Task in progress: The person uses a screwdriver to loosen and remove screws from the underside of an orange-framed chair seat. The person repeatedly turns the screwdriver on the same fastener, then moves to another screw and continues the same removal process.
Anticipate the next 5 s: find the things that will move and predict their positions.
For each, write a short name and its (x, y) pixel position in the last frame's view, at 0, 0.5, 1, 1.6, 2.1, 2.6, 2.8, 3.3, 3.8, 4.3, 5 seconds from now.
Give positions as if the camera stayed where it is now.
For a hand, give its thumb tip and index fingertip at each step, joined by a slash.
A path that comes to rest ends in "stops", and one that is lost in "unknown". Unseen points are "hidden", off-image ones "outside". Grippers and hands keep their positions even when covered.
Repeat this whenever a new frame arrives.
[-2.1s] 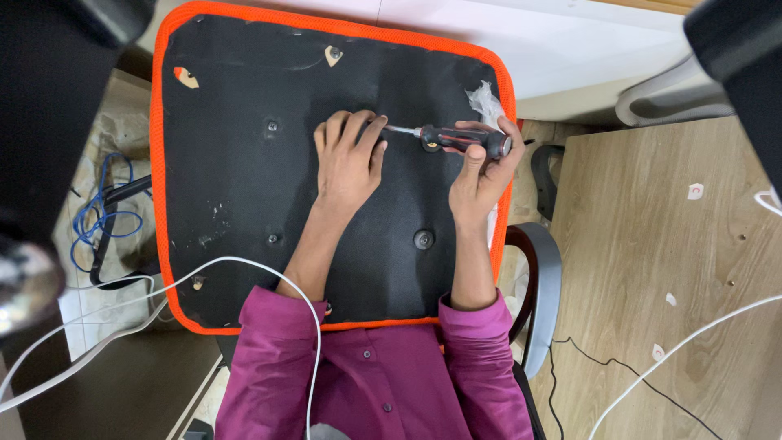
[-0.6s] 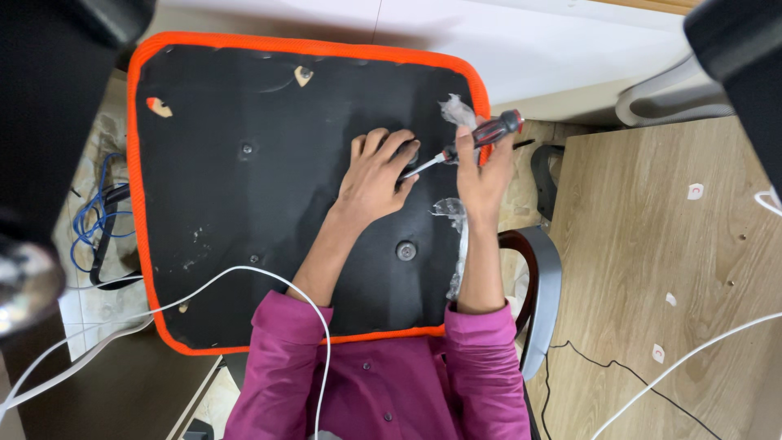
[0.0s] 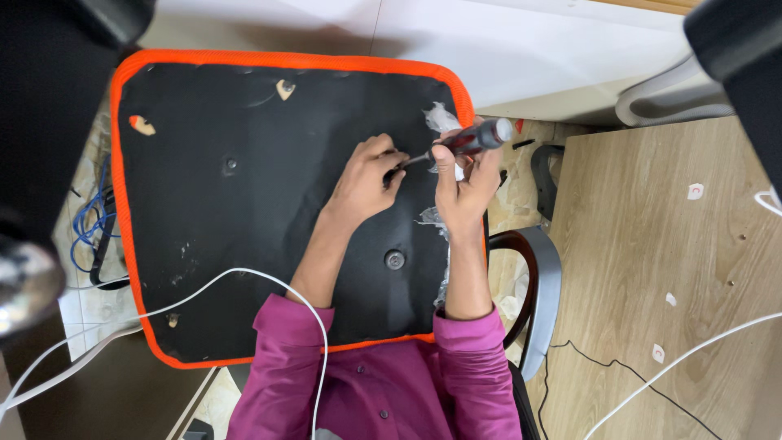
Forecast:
black and red screwdriver: (459, 143) (433, 149) (425, 137) (436, 141) (426, 156) (429, 155) (425, 153) (440, 149) (432, 149) (423, 155) (411, 154)
left hand: (401, 175)/(407, 159) (391, 168)/(400, 150) (388, 157)/(393, 148) (384, 167)/(392, 150) (384, 166)/(390, 150) stops
right hand: (439, 144)/(467, 123) (406, 155)/(446, 124) (397, 142)/(424, 122) (400, 151)/(403, 146) (392, 156)/(398, 152) (395, 157)/(397, 153) (392, 156)/(395, 151) (394, 154)/(399, 138) (397, 154)/(397, 146) (389, 157)/(394, 149) (393, 160)/(392, 147)

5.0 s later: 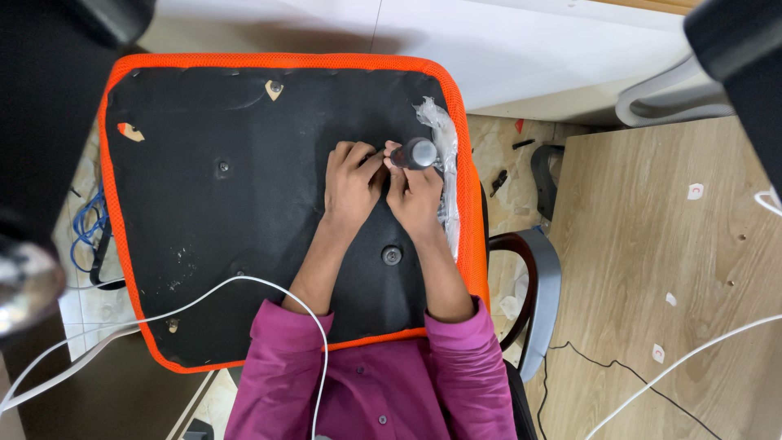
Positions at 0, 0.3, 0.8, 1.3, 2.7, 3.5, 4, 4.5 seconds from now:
black and red screwdriver: (409, 154) (440, 142) (455, 153) (456, 162) (417, 165) (407, 171) (441, 156) (455, 157)
left hand: (382, 162)/(385, 155) (387, 165)/(388, 155) (386, 162)/(394, 153) (387, 164)/(394, 153) (382, 164)/(388, 154) (375, 166)/(379, 152) (398, 162)/(400, 152) (397, 163)/(398, 152)
right hand: (390, 159)/(390, 147) (397, 155)/(412, 143) (408, 158)/(431, 139) (410, 159)/(433, 141) (394, 159)/(401, 152) (383, 165)/(392, 149) (414, 154)/(417, 150) (418, 156)/(435, 136)

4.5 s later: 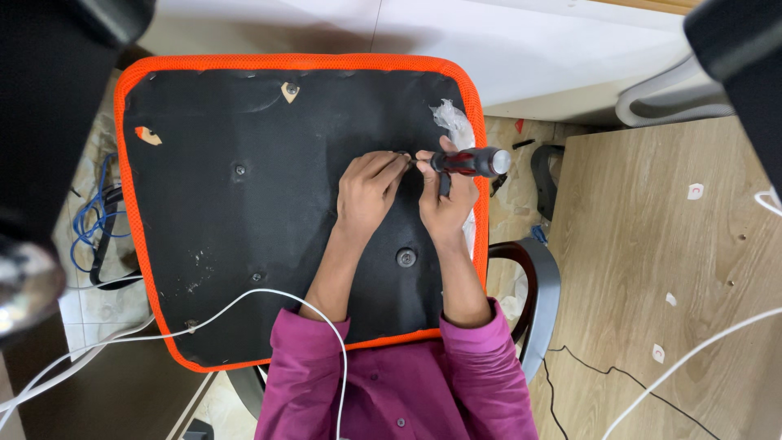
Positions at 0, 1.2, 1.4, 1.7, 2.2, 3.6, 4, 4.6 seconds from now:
black and red screwdriver: (462, 161) (445, 164) (446, 159) (439, 159) (430, 161) (432, 152) stops
right hand: (425, 160)/(442, 140) (411, 161)/(425, 150) (417, 159)/(429, 144) (414, 160)/(416, 152) (407, 158)/(412, 150) (408, 157)/(414, 146) (404, 157)/(418, 144) (402, 155)/(420, 142)

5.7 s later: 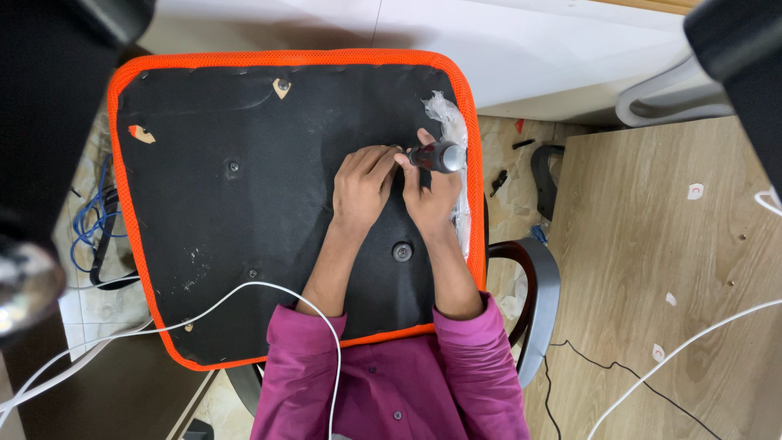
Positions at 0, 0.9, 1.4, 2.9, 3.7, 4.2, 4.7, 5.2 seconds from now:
black and red screwdriver: (429, 156) (419, 153) (457, 148) (453, 154) (429, 144) (427, 150) (444, 153) (448, 151)
right hand: (400, 156)/(414, 143) (399, 157)/(405, 150) (407, 156)/(416, 148) (406, 156)/(417, 140) (440, 219)/(364, 217) (414, 183)/(415, 170) (398, 153)/(407, 147) (402, 153)/(410, 145)

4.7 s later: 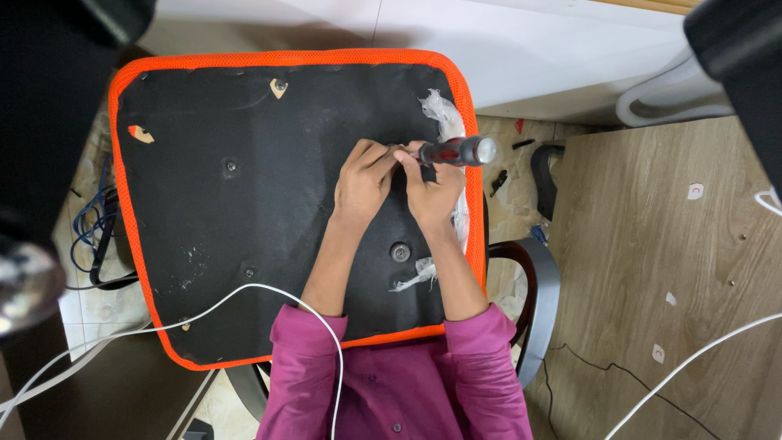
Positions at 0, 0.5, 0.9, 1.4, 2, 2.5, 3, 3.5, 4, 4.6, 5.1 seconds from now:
black and red screwdriver: (447, 152) (452, 149) (444, 154) (449, 158) (450, 163) (443, 167) (448, 166) (423, 187) (403, 189) (414, 164) (421, 163)
right hand: (402, 152)/(411, 146) (406, 152)/(414, 143) (402, 154)/(411, 145) (407, 156)/(413, 139) (406, 155)/(412, 144) (401, 155)/(409, 146) (402, 155)/(409, 147) (418, 173)/(405, 139) (494, 255)/(403, 223) (418, 355)/(377, 343) (390, 169)/(399, 149)

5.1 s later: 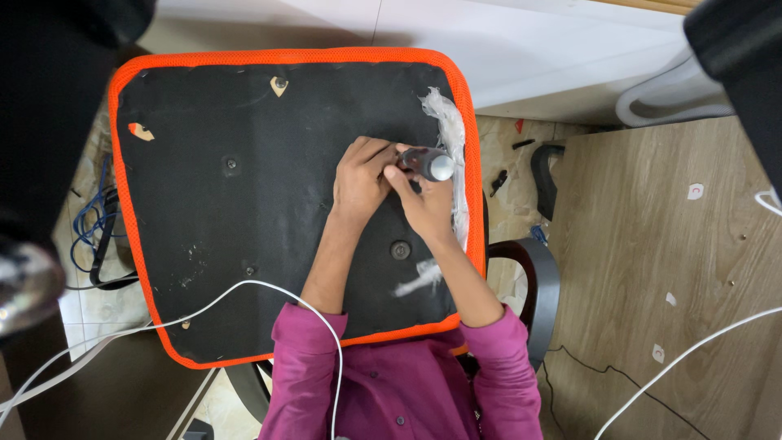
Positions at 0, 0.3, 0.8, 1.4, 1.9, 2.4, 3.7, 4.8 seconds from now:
black and red screwdriver: (420, 163) (427, 167) (439, 159) (436, 166) (439, 163) (439, 158) (426, 157) (442, 139)
right hand: (389, 169)/(398, 149) (394, 158)/(401, 151) (404, 157)/(404, 151) (403, 159)/(403, 152) (404, 158)/(404, 152) (404, 156)/(404, 147) (397, 153)/(402, 144) (402, 144)/(410, 124)

